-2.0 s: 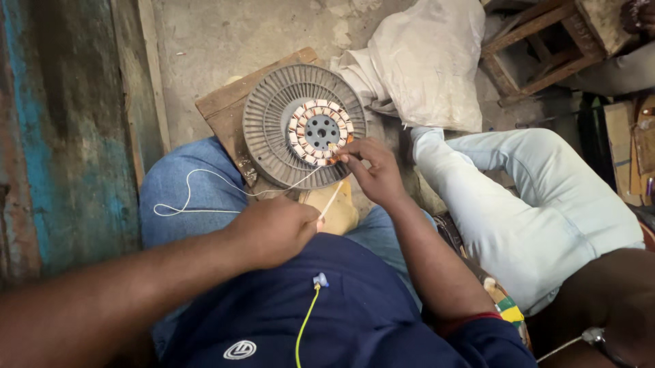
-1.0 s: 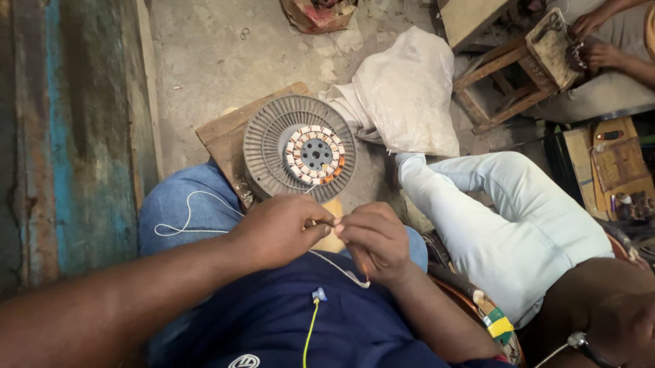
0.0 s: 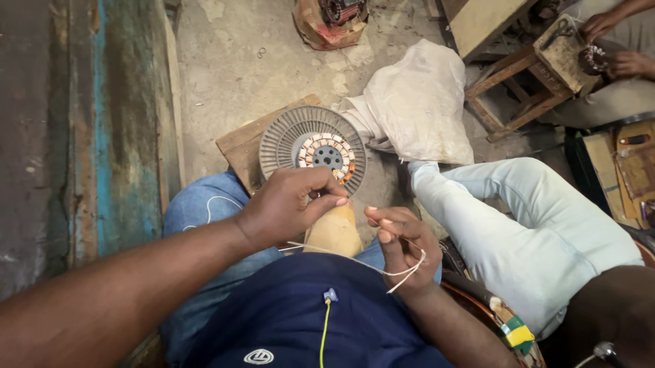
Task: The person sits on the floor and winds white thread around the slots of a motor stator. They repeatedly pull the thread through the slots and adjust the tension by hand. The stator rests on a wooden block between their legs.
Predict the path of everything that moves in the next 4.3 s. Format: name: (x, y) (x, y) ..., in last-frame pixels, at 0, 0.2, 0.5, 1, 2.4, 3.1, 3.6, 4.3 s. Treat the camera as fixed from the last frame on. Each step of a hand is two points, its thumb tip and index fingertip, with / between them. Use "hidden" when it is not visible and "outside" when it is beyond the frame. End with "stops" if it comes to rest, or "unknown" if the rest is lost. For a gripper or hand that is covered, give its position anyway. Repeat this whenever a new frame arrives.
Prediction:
white thread: (353, 260) (351, 257) (358, 222) (365, 200) (362, 206) (357, 213) (359, 193) (323, 192)
copper wire needle: (407, 239) (398, 236) (384, 189) (367, 177) (356, 181) hidden hidden hidden
left hand: (341, 202)/(340, 195) (341, 206)/(340, 192) (337, 179)/(339, 169) (333, 174)/(334, 170) (334, 180)/(333, 175) (335, 186)/(335, 179) (337, 188)/(336, 177) (299, 248)/(302, 225)
right hand: (381, 232)/(385, 224) (380, 224)/(383, 218) (376, 190)/(376, 186) (359, 178)/(358, 176) (353, 186)/(357, 183) (348, 196)/(354, 191) (349, 180)/(349, 176) (338, 168)/(337, 165)

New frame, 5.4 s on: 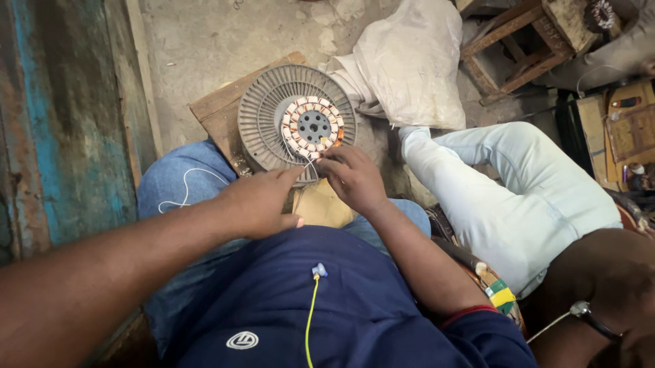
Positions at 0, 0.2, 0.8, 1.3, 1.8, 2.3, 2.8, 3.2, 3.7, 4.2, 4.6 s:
white thread: (305, 167) (300, 171) (308, 173) (369, 220) (359, 220) (342, 189) (348, 186) (356, 193) (369, 199) (358, 189) (380, 207)
left hand: (299, 223)/(297, 166) (294, 234)/(291, 172) (285, 227)/(296, 164) (302, 198)/(306, 130) (295, 189)/(287, 160) (331, 174)/(321, 158) (351, 153)/(352, 146) (390, 98)/(393, 88) (417, 136)/(417, 125) (417, 241)/(413, 238) (423, 146)/(422, 139)
right hand: (327, 173)/(322, 162) (325, 174)/(318, 164) (349, 205)/(351, 202) (454, 326)/(453, 322) (400, 263)/(402, 249) (340, 204)/(342, 190) (355, 205)/(352, 201) (359, 212)/(357, 209) (381, 225)/(378, 222) (393, 232)/(391, 227) (393, 231)/(391, 228)

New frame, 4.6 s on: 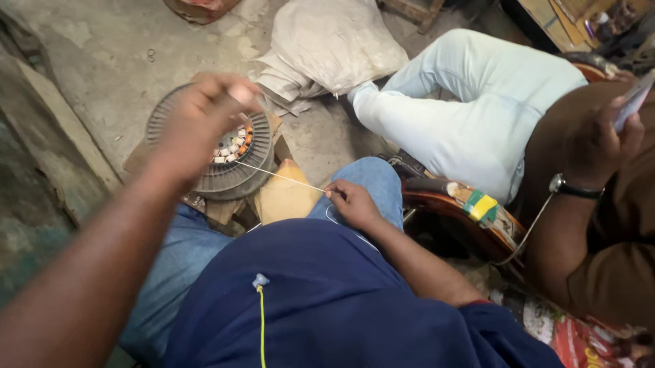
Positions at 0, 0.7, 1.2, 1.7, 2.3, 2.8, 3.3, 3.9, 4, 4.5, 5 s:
white thread: (281, 177) (264, 172) (277, 171) (273, 174) (250, 168) (258, 176) (294, 202) (306, 206) (309, 191) (309, 191) (220, 195)
left hand: (245, 104)/(252, 98) (182, 113)/(186, 101) (180, 87)/(179, 73) (210, 142)/(200, 133) (227, 160)/(206, 148) (223, 161)/(203, 150) (222, 166)/(205, 156) (221, 167)/(203, 157) (218, 165)/(202, 154) (215, 169)/(197, 155) (212, 174)/(210, 163)
right hand: (329, 194)/(328, 191) (332, 196)/(332, 194) (361, 200)/(361, 196) (319, 193)/(318, 175) (248, 183)/(258, 168) (280, 199)/(275, 197) (348, 240)/(344, 247) (392, 235)/(419, 190) (373, 225)/(396, 176) (248, 185)/(256, 159) (251, 193)/(245, 191)

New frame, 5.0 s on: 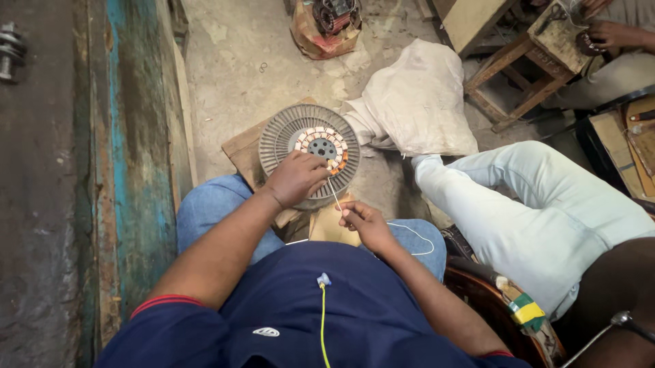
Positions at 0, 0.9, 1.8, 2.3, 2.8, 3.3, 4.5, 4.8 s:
white thread: (338, 202) (367, 200) (366, 197) (367, 199) (373, 211) (414, 246) (428, 290) (424, 303)
left hand: (328, 183)/(331, 174) (338, 184)/(358, 119) (337, 174)/(333, 113) (340, 176)/(334, 120) (342, 182)/(337, 126) (340, 182)/(330, 130) (334, 182)/(323, 131) (332, 183)/(322, 132)
right hand: (342, 210)/(334, 206) (360, 218)/(354, 216) (360, 219)/(354, 219) (363, 219)/(356, 219) (366, 223)/(358, 224) (427, 280)/(417, 275) outside outside

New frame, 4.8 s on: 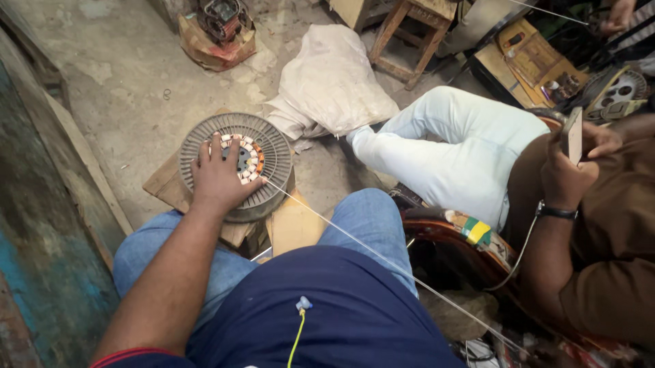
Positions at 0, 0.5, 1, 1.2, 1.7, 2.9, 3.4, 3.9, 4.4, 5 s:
white thread: (389, 262) (371, 258) (364, 212) (364, 212) (376, 198) (371, 178) (391, 183) (395, 198) (392, 188) (376, 195)
copper wire needle: hidden hidden hidden hidden hidden (431, 210) (411, 221) (383, 236) (383, 219) hidden
left hand: (264, 183)/(235, 136) (265, 183)/(236, 137) (268, 180)/(240, 132) (278, 175)/(260, 126) (369, 204)/(375, 199) (263, 150)/(254, 147) (300, 164)/(287, 163) (364, 235)/(364, 229) (367, 222)/(362, 216) (324, 187)/(325, 180)
right hand: (519, 301)/(515, 296) (477, 325)/(473, 321) (426, 240)/(423, 228) (405, 222)/(403, 211) (388, 228)/(379, 221) (448, 217)/(446, 213) (470, 229)/(477, 223) (380, 248)/(380, 228) (395, 223)/(398, 218) (374, 230)/(373, 217)

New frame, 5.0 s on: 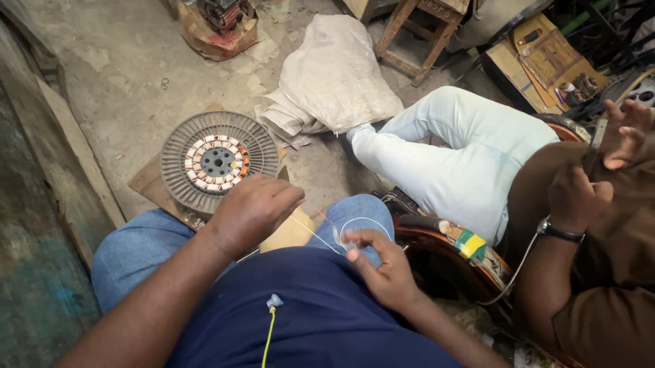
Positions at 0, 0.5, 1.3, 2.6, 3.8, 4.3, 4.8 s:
white thread: (348, 222) (354, 218) (389, 215) (350, 225) (307, 210) (278, 195) (311, 209)
left hand: (296, 207)/(297, 199) (284, 209)/(291, 204) (203, 131)/(200, 123) (310, 236)/(316, 228) (116, 82)/(122, 79) (125, 89)/(128, 85) (262, 162)/(261, 161)
right hand: (351, 253)/(352, 237) (349, 267)/(345, 233) (488, 254)/(551, 226) (358, 253)/(357, 250) (297, 180)/(308, 184) (289, 151)/(295, 158) (335, 184)/(343, 163)

